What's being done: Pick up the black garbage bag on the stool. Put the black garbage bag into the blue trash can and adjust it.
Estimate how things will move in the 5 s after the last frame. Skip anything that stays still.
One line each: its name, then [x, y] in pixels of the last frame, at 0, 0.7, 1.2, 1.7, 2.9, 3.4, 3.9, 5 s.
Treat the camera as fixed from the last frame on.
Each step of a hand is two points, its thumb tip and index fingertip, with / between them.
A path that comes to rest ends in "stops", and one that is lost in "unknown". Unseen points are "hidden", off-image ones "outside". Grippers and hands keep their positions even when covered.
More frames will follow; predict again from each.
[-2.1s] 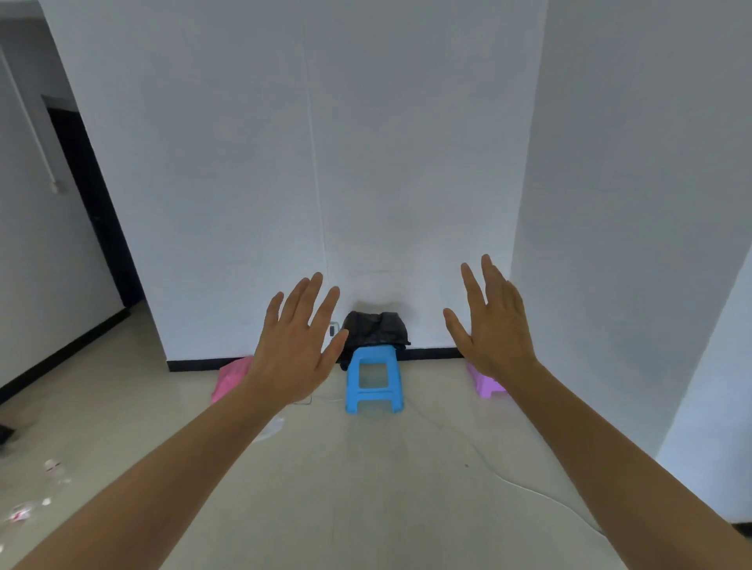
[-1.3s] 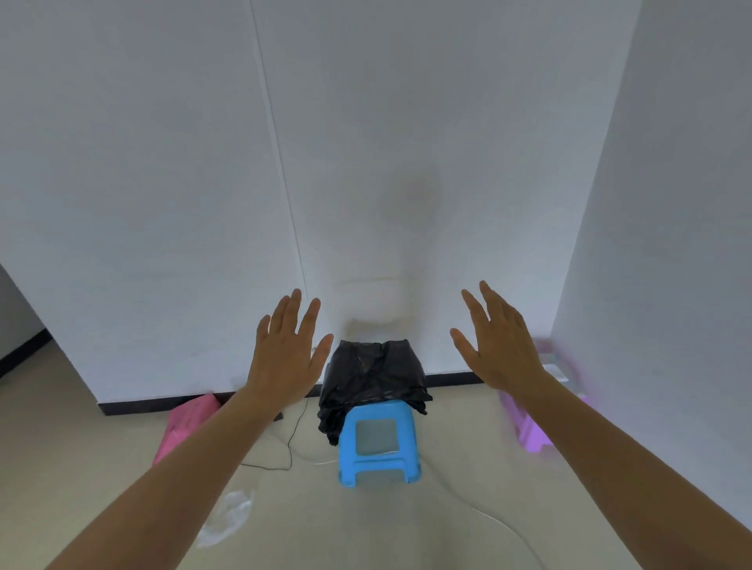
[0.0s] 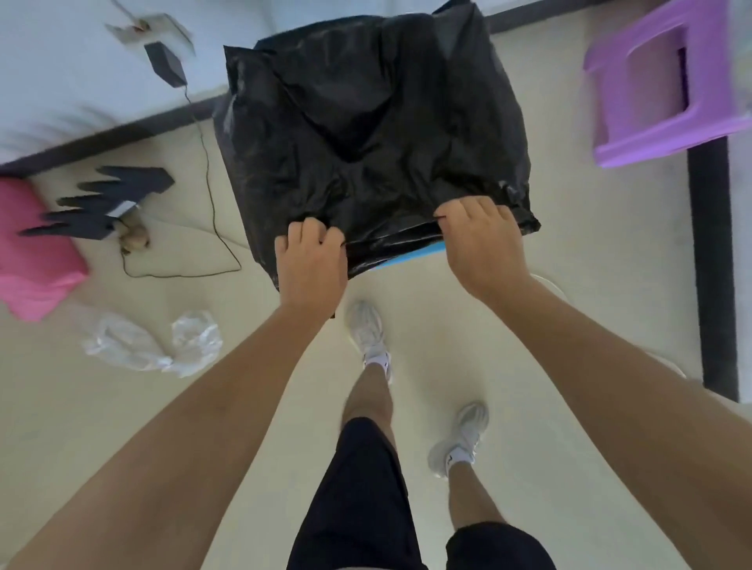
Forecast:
black garbage bag: [376, 141] outside outside outside outside outside outside outside
right hand: [455, 222]/[446, 215] outside outside outside outside outside outside outside

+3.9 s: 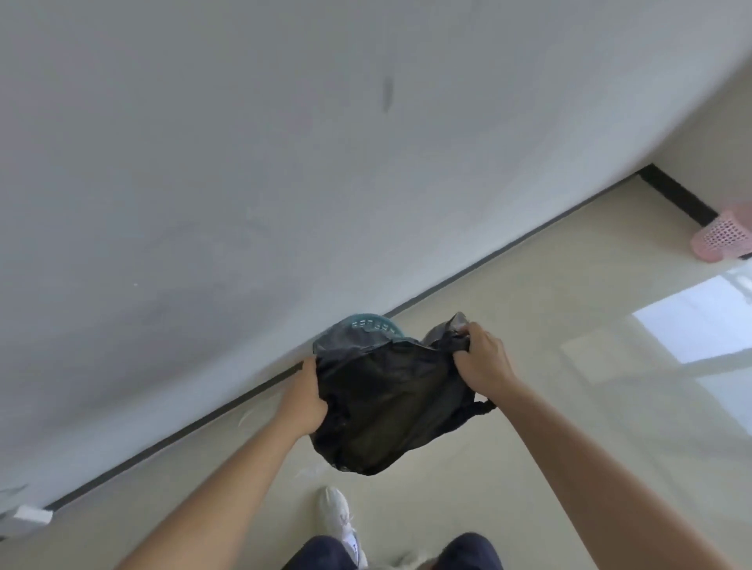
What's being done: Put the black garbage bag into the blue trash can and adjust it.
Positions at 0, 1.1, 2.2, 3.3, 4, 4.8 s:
black garbage bag: [388, 397] [363, 358] [374, 373] [370, 376] [374, 352] [380, 357]
left hand: [332, 390]/[327, 358] [358, 379]/[359, 380] [337, 353]/[332, 357] [334, 364]/[329, 364] [343, 374]/[344, 368] [376, 386]/[371, 378]
right hand: [463, 352]/[455, 338] [389, 363]/[390, 362] [391, 344]/[407, 347] [388, 337]/[391, 340] [405, 340]/[409, 332] [428, 344]/[420, 347]

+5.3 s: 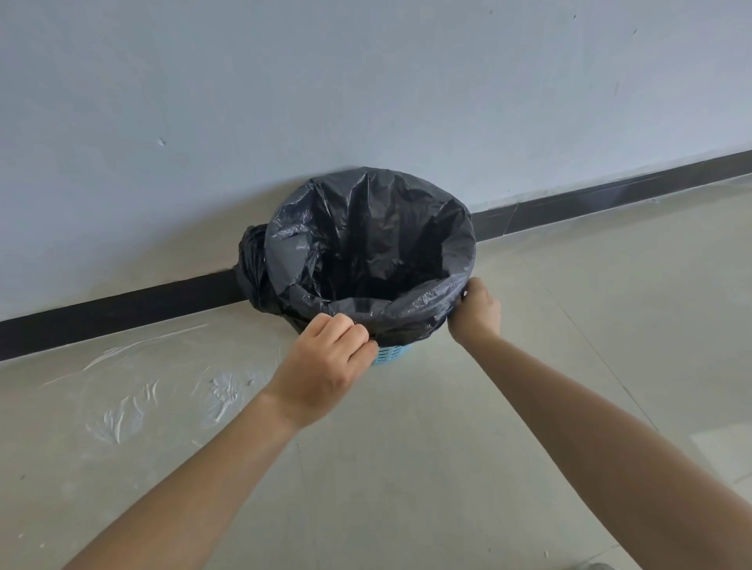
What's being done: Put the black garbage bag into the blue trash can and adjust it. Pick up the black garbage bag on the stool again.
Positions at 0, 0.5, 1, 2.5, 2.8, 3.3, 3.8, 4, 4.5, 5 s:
left hand: [348, 334]/[360, 344] [301, 271]/[270, 222] [306, 264]/[264, 223] unknown
right hand: [461, 291]/[460, 298] [483, 223]/[493, 201] [444, 227]/[472, 203] unknown

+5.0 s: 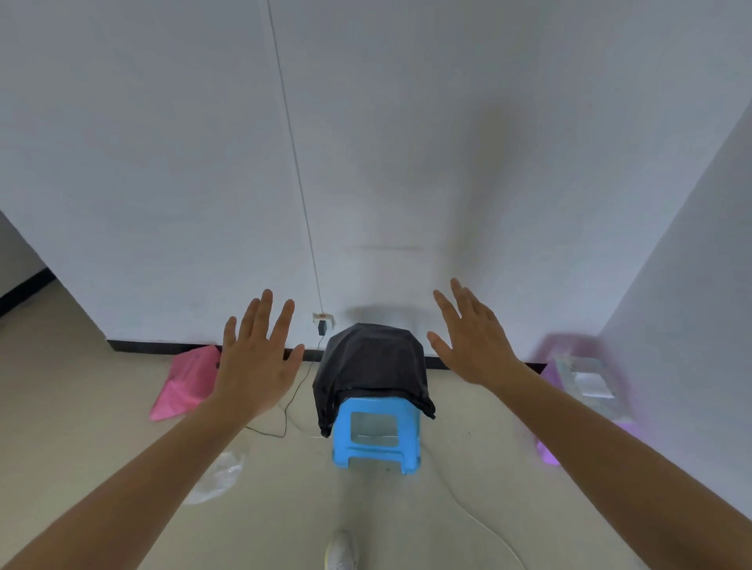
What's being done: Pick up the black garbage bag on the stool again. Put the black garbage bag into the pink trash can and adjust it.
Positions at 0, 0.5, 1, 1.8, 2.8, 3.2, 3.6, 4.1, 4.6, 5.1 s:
black garbage bag: [372, 364] [372, 364] [374, 361] [511, 349] hidden hidden hidden hidden hidden hidden
left hand: [299, 347]/[286, 303] [340, 333]/[335, 319] [345, 388]/[346, 389] [498, 310]/[505, 315] unknown
right hand: [430, 330]/[441, 289] [402, 334]/[408, 320] [408, 386]/[408, 388] [585, 392]/[590, 398] unknown

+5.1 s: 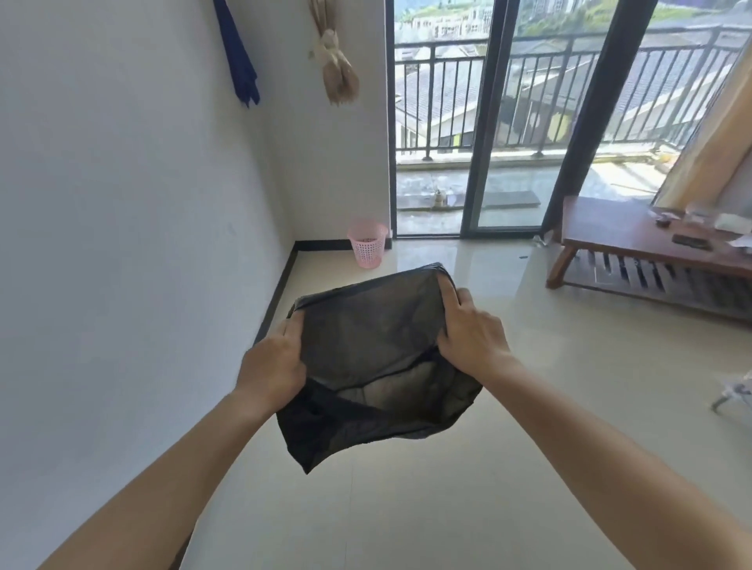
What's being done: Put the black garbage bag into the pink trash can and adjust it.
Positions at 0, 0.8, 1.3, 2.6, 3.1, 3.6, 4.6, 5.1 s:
black garbage bag: [374, 358] [371, 181] [365, 147] [368, 223] [364, 243] [365, 235] [369, 243] [371, 234]
left hand: [291, 354]/[301, 310] [346, 184]/[340, 160] [341, 157]/[341, 136] [350, 222]/[352, 219] [351, 233]/[356, 228] [349, 232]/[351, 228] [357, 240]/[355, 242] [356, 235]/[353, 233]
right hand: [445, 326]/[444, 271] [409, 165]/[405, 141] [391, 139]/[388, 121] [377, 224]/[375, 218] [370, 246]/[372, 243] [383, 232]/[382, 228] [382, 240]/[384, 242] [386, 235]/[392, 237]

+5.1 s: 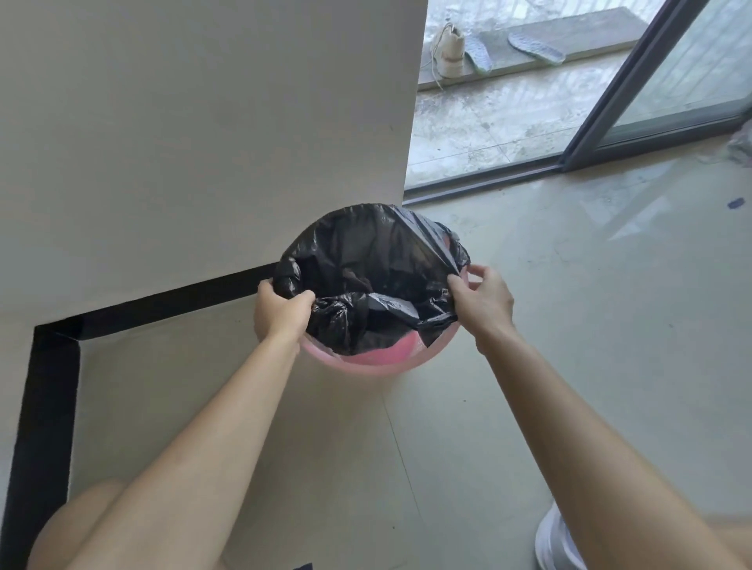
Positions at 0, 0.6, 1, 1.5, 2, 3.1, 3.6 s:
black garbage bag: [371, 277] [383, 299] [353, 290] [338, 301] [330, 298] [336, 300] [329, 293]
left hand: [305, 297]/[284, 283] [279, 358]/[290, 360] [252, 329]/[281, 356] [246, 353]/[267, 356] [218, 346]/[203, 360] [314, 347]/[263, 318] [268, 330]/[252, 307]
right hand: [451, 276]/[464, 269] [489, 314]/[484, 338] [448, 298]/[433, 322] [426, 333]/[414, 359] [436, 324]/[421, 345] [424, 295]/[429, 270] [391, 322]/[417, 266]

